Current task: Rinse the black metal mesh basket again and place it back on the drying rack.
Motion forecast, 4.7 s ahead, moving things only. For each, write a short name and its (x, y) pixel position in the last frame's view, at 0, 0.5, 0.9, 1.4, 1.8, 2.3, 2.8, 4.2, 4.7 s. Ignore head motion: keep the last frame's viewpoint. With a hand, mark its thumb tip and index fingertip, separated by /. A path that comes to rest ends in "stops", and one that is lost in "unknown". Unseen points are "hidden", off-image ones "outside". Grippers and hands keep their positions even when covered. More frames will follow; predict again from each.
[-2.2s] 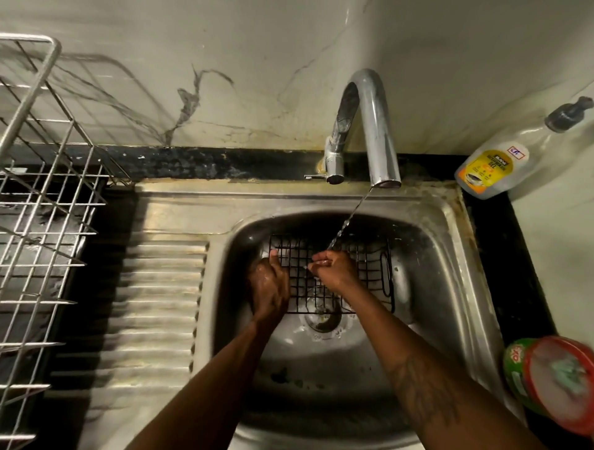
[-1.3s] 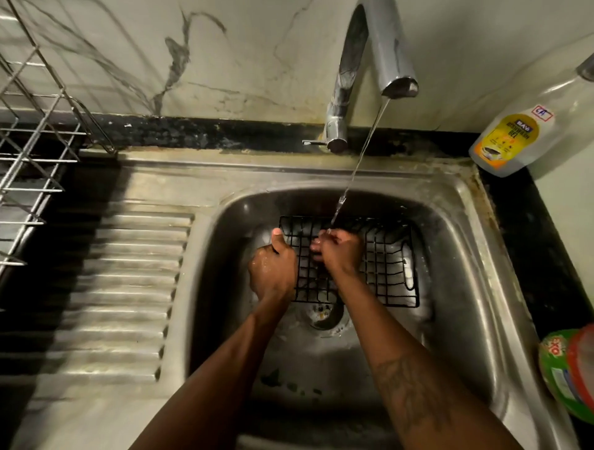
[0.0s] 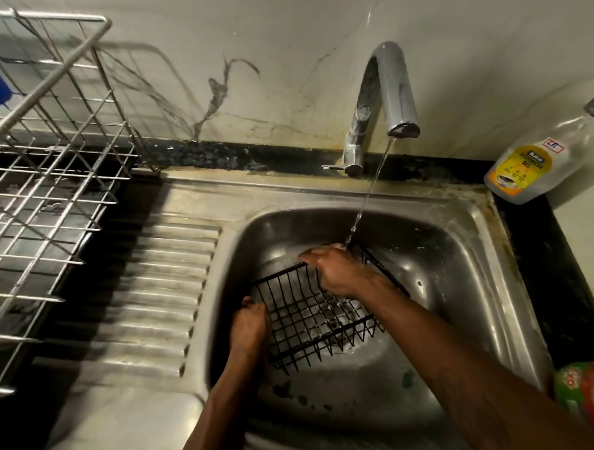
black wire mesh basket: (325, 311) (324, 308) (329, 304) (340, 279) (359, 280) (357, 280) (367, 288) (328, 279) (329, 278)
right hand: (327, 269)/(301, 255) (347, 252)/(331, 251) (360, 249)/(351, 241) (366, 258)/(358, 253) (329, 271)/(323, 268) (309, 273)/(301, 267) (329, 271)/(325, 262) (339, 251)/(332, 247) (336, 241)/(330, 239)

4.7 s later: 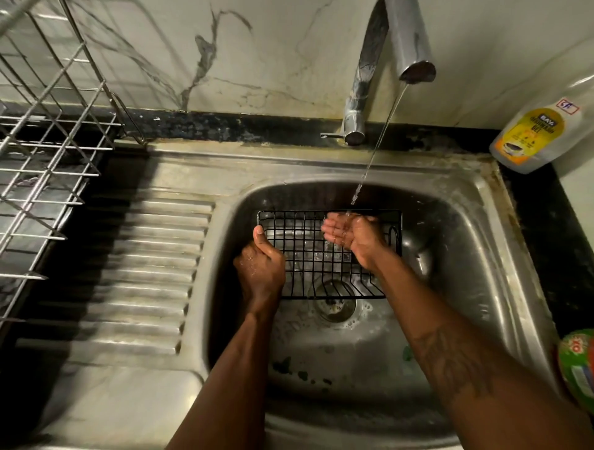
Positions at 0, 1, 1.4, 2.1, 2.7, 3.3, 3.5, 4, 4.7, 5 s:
black wire mesh basket: (329, 254) (328, 254) (329, 255) (329, 255) (348, 254) (373, 258) (375, 259) (327, 256) (343, 249) (361, 244)
left hand: (256, 227)/(266, 249) (256, 226)/(266, 256) (256, 228)/(267, 252) (255, 229)/(267, 254) (274, 224)/(284, 245) (300, 223)/(309, 247) (297, 222)/(309, 246) (258, 227)/(271, 254) (281, 214)/(286, 221) (293, 191)/(304, 210)
right hand: (335, 217)/(329, 215) (349, 231)/(352, 232) (330, 248)/(324, 252) (344, 234)/(339, 235) (340, 227)/(332, 226) (327, 245)/(318, 244) (330, 226)/(322, 228) (330, 260)/(333, 266) (334, 217)/(364, 243) (356, 185)/(377, 213)

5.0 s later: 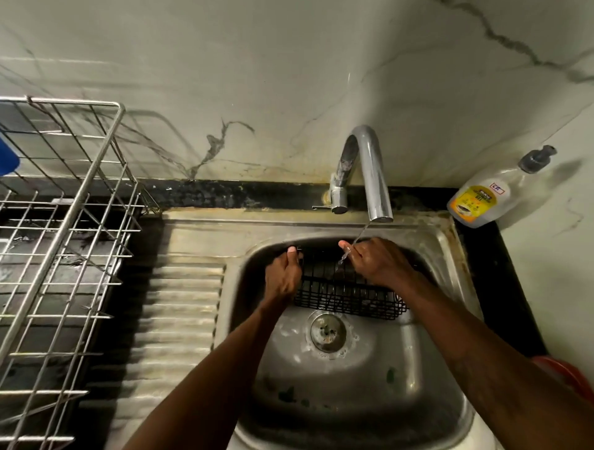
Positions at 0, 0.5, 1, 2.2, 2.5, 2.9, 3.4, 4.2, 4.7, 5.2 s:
black wire mesh basket: (349, 291) (352, 289) (347, 287) (333, 283) (341, 275) (360, 275) (364, 277) (345, 276) (349, 276) (329, 284)
left hand: (291, 248)/(299, 260) (286, 253)/(294, 262) (282, 251)/(289, 259) (315, 239)/(317, 262) (315, 237)/(321, 256) (315, 231)/(332, 242) (321, 227)/(330, 243) (308, 221)/(317, 244) (308, 227)/(314, 239) (286, 243)/(292, 246)
right hand: (343, 243)/(361, 263) (331, 252)/(341, 267) (302, 260)/(311, 264) (342, 237)/(357, 261) (327, 233)/(332, 243) (323, 227)/(336, 249) (341, 234)/(342, 242) (353, 232)/(364, 240) (351, 224)/(361, 246) (299, 260)/(319, 259)

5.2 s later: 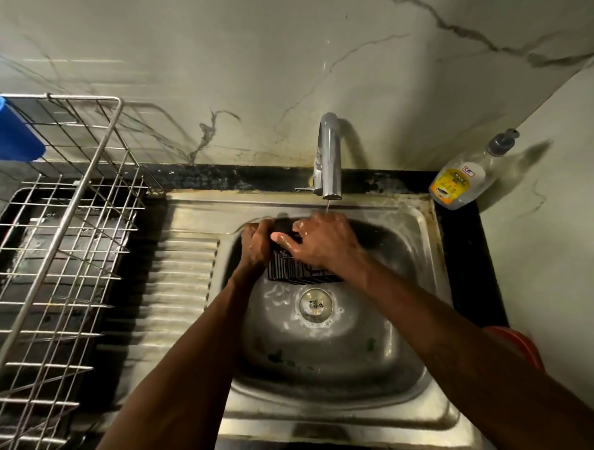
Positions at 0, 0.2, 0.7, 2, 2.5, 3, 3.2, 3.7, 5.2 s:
black wire mesh basket: (306, 258) (322, 253) (320, 251) (312, 252) (321, 252) (325, 256) (331, 256) (318, 253) (322, 259)
left hand: (270, 222)/(274, 224) (284, 210)/(288, 220) (285, 207)/(292, 222) (284, 212)/(295, 222) unknown
right hand: (276, 236)/(298, 236) (314, 235)/(314, 225) (305, 212)/(319, 224) (297, 217)/(311, 212) (282, 209)/(297, 219) (321, 220)/(326, 245) (299, 210)/(293, 229) (325, 214)/(321, 240) (331, 217)/(335, 245)

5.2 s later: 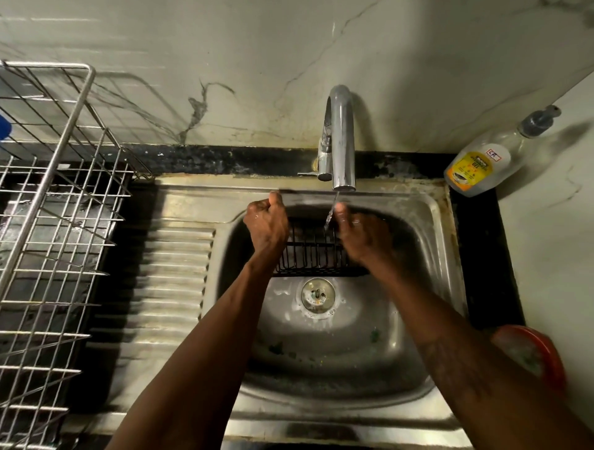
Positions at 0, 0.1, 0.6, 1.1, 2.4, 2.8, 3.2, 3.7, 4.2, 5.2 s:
black wire mesh basket: (327, 251) (332, 250) (324, 252) (323, 251) (340, 245) (335, 250) (318, 246) (326, 248) (327, 246) (320, 255)
left hand: (275, 191)/(279, 206) (275, 188)/(277, 202) (273, 196)/(270, 210) (310, 205)/(314, 236) (295, 190)/(303, 216) (297, 195)/(310, 212) (286, 193)/(299, 202) (282, 195)/(286, 229) (280, 203)/(285, 227) (279, 210)/(275, 222)
right hand: (337, 206)/(341, 235) (356, 200)/(355, 234) (352, 206)/(360, 244) (317, 203)/(328, 225) (324, 191)/(348, 214) (315, 206)/(334, 224) (324, 185)/(320, 208) (286, 183)/(289, 208) (356, 202)/(348, 233) (324, 195)/(322, 219)

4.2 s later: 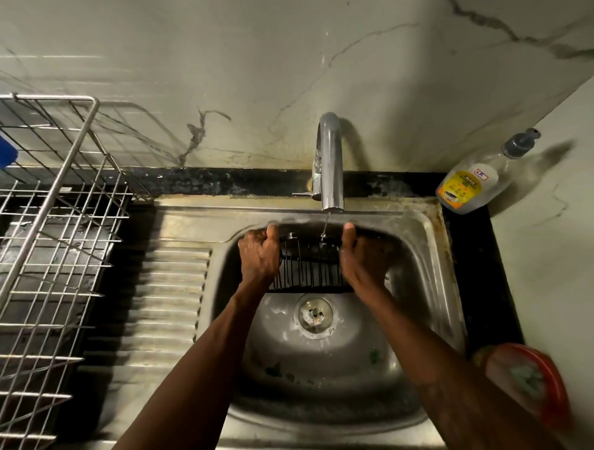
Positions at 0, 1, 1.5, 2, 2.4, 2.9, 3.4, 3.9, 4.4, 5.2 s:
black wire mesh basket: (322, 264) (315, 273) (317, 275) (305, 271) (310, 270) (306, 265) (302, 259) (310, 268) (307, 269) (316, 281)
left hand: (275, 222)/(280, 246) (275, 229)/(271, 241) (261, 238)/(265, 253) (258, 222)/(261, 248) (258, 229)/(262, 239) unknown
right hand: (350, 221)/(343, 251) (318, 214)/(318, 237) (325, 235)/(338, 248) (338, 247)/(334, 257) (294, 224)/(317, 225) unknown

